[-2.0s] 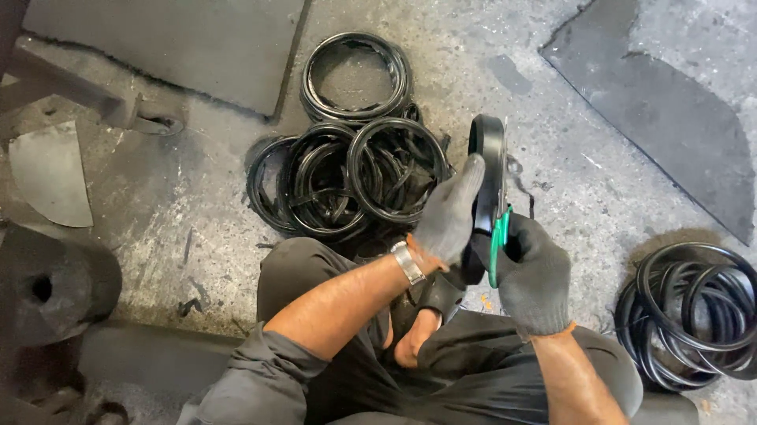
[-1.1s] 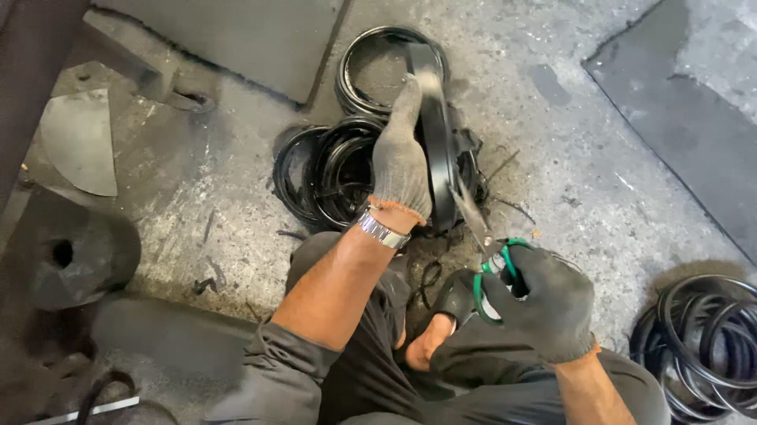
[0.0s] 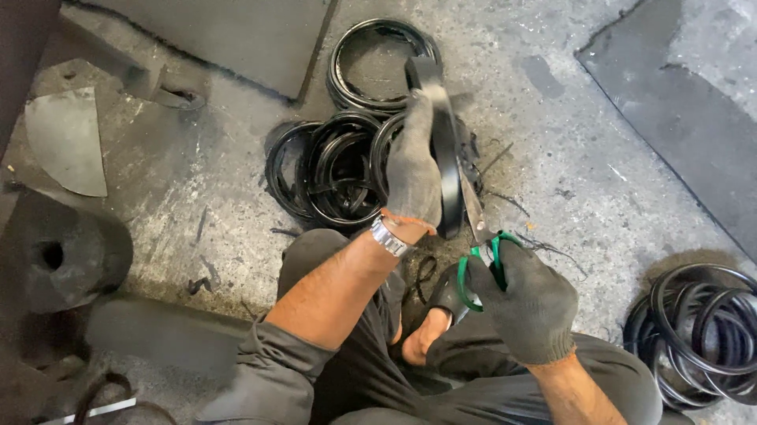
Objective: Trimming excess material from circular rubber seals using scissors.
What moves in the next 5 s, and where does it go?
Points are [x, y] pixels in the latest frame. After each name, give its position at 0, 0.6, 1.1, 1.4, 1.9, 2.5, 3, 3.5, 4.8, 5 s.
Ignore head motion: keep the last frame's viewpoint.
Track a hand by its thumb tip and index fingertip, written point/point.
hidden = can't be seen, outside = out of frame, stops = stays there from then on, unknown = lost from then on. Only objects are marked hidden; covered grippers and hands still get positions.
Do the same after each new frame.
green-handled scissors: [481, 236] [531, 238] [531, 234] [536, 224] [512, 212] [489, 232] [476, 232] [476, 232] [544, 218] [520, 220]
black rubber seal ring: [439, 148] [480, 155] [486, 164] [496, 179] [478, 177] [450, 137] [428, 122] [432, 131] [501, 175] [507, 182]
left hand: [418, 100]/[451, 109] [504, 163]/[513, 166] [512, 174]/[505, 189] [514, 197]/[503, 210] [476, 154]/[501, 162] [435, 89]/[448, 96] [406, 81]/[419, 72] [409, 87]/[433, 84] [499, 183]/[508, 203] [501, 171]/[522, 176]
right hand: [469, 261]/[496, 266] [526, 259]/[536, 252] [526, 250]/[533, 259] [535, 240]/[541, 245] [482, 239]/[504, 227] [479, 259]/[496, 240] [468, 259]/[485, 244] [464, 258]/[491, 259] [531, 236]/[537, 244] [501, 245]/[520, 230]

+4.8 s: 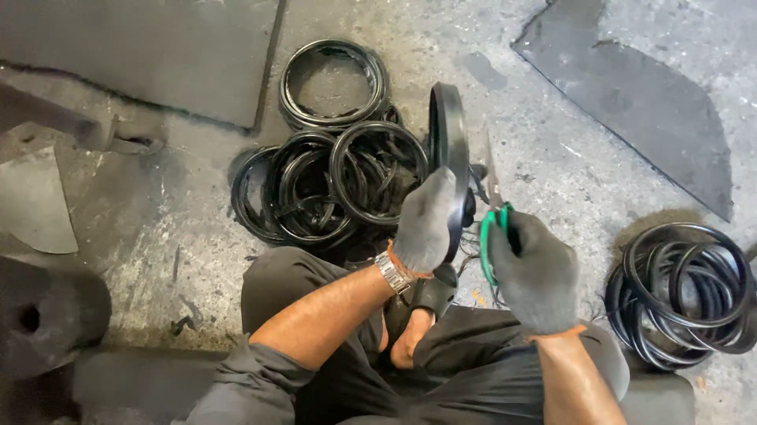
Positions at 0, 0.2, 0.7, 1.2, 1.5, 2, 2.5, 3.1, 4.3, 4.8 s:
green-handled scissors: [496, 207] [475, 211] [430, 225] [467, 208] [464, 186] [435, 203] [459, 207] [445, 266] [447, 244] [459, 216]
black rubber seal ring: [450, 171] [454, 177] [417, 184] [408, 141] [424, 162] [405, 164] [417, 177] [419, 150] [424, 157] [432, 146]
left hand: [447, 179]/[462, 196] [445, 167]/[468, 169] [391, 126]/[407, 152] [397, 105]/[412, 109] [412, 114]/[428, 114] [396, 110]/[418, 126] [403, 121]/[422, 124] [397, 115]/[412, 108] [409, 120]/[441, 120] [430, 138]/[448, 137]
right hand: [485, 225]/[495, 232] [461, 238]/[478, 221] [438, 247]/[445, 229] [459, 217]/[470, 204] [461, 202]/[470, 186] [432, 224]/[439, 217] [457, 228]/[467, 218] [442, 282]/[461, 270] [437, 265]/[452, 259] [451, 231]/[467, 230]

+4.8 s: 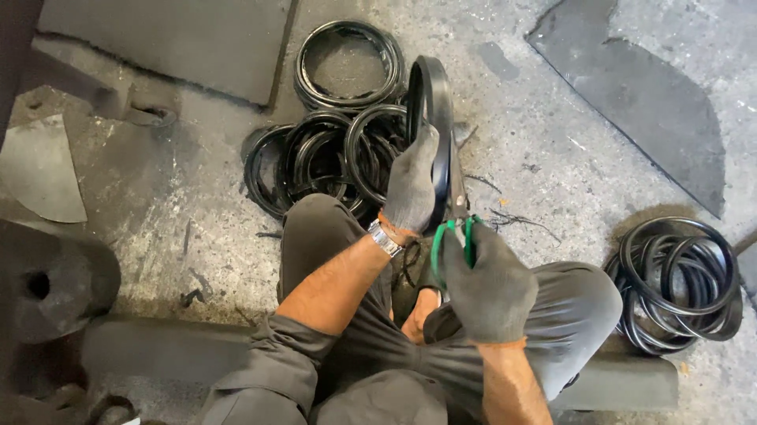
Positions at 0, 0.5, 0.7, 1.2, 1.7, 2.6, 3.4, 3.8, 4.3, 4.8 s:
green-handled scissors: [459, 215] [472, 213] [455, 203] [463, 251] [440, 257] [440, 245] [484, 203] [522, 215] [553, 203] [555, 213]
black rubber seal ring: [432, 144] [434, 158] [431, 157] [428, 159] [419, 157] [418, 162] [444, 159] [438, 167] [434, 177] [445, 200]
left hand: [431, 136]/[448, 136] [426, 143]/[436, 133] [432, 144]/[449, 141] [413, 120]/[426, 117] [402, 116]/[418, 108] [400, 121]/[416, 118] [447, 157]/[465, 164] [442, 153]/[461, 159] [313, 140]/[347, 160] [344, 132]/[369, 132]
right hand: [451, 230]/[466, 229] [447, 229]/[472, 216] [435, 228]/[466, 206] [453, 272]/[471, 257] [433, 274]/[452, 269] [429, 267]/[446, 260] [478, 221]/[491, 218] [503, 216]/[508, 226] [565, 194]/[535, 199] [560, 233]/[530, 216]

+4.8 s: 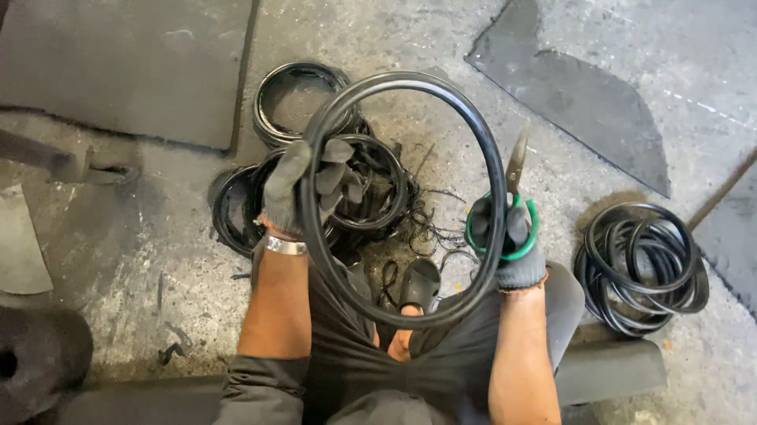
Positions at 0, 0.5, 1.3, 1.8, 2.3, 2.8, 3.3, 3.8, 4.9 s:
green-handled scissors: [511, 195] [554, 183] outside [586, 299] [574, 292] [465, 217] [488, 172] [273, 205] hidden
black rubber seal ring: [405, 198] [413, 169] [712, 210] [649, 277] stops
left hand: [295, 148]/[321, 145] [355, 147]/[342, 143] [399, 185]/[391, 168] [405, 204]/[396, 193] [363, 220]/[364, 208] [386, 218]/[377, 206] [391, 218]/[380, 208] [367, 219]/[349, 215] unknown
right hand: [517, 212]/[491, 201] [520, 196]/[549, 203] [746, 236]/outside [574, 295]/[576, 307] [562, 291]/[564, 298] [460, 215]/[464, 215] [483, 213]/[465, 173] [296, 228]/[296, 180] [609, 228]/[610, 233]

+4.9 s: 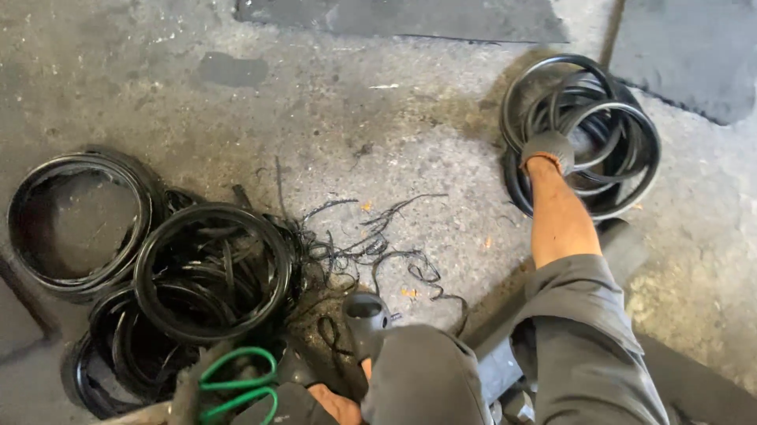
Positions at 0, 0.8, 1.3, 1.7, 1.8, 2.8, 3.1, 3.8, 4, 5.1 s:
green-handled scissors: hidden outside outside [166, 412] [203, 385] [219, 311] [229, 296] [233, 390] [238, 371] [231, 402]
black rubber seal ring: [213, 273] [213, 273] [213, 273] [213, 273] [213, 273] [221, 278] [214, 284] [128, 399] [178, 371] [172, 395]
right hand: [532, 144]/[536, 147] outside [334, 393]/[343, 363] outside/[214, 400] [233, 411]/[231, 373] [237, 343]/[263, 300] [240, 333]/[268, 291] [196, 415]/[229, 383] [202, 379]/[228, 350] [209, 422]/[238, 401]

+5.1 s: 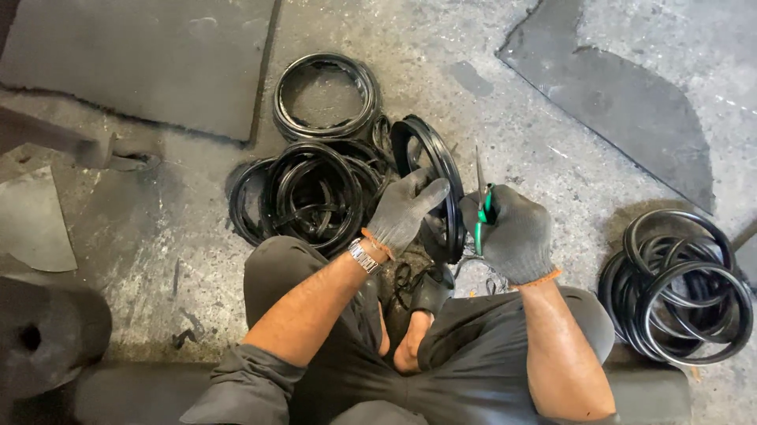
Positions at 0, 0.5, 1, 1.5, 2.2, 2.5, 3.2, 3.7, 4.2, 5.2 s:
green-handled scissors: [483, 201] [543, 166] [467, 209] [561, 168] [722, 203] [624, 184] [400, 223] [467, 177] [516, 163] [574, 151]
black rubber seal ring: [428, 189] [436, 200] [427, 186] [438, 193] [332, 145] [342, 118] [412, 158] [403, 191] [479, 180] [438, 178]
left hand: [445, 183]/[448, 177] [440, 181]/[443, 176] [450, 194]/[447, 185] [437, 187]/[439, 180] [259, 106]/[280, 118] [270, 106]/[292, 117] [335, 124]/[363, 139] [413, 167]/[417, 183] [457, 208]/[447, 204] [428, 149]/[420, 163]
right hand: [463, 203]/[481, 206] [508, 181]/[511, 186] [463, 205]/[477, 210] [519, 174]/[512, 188] [692, 201]/[684, 204] [602, 184]/[610, 196] [411, 240]/[407, 223] [431, 208]/[434, 204] [488, 175]/[485, 172] [543, 155]/[546, 162]

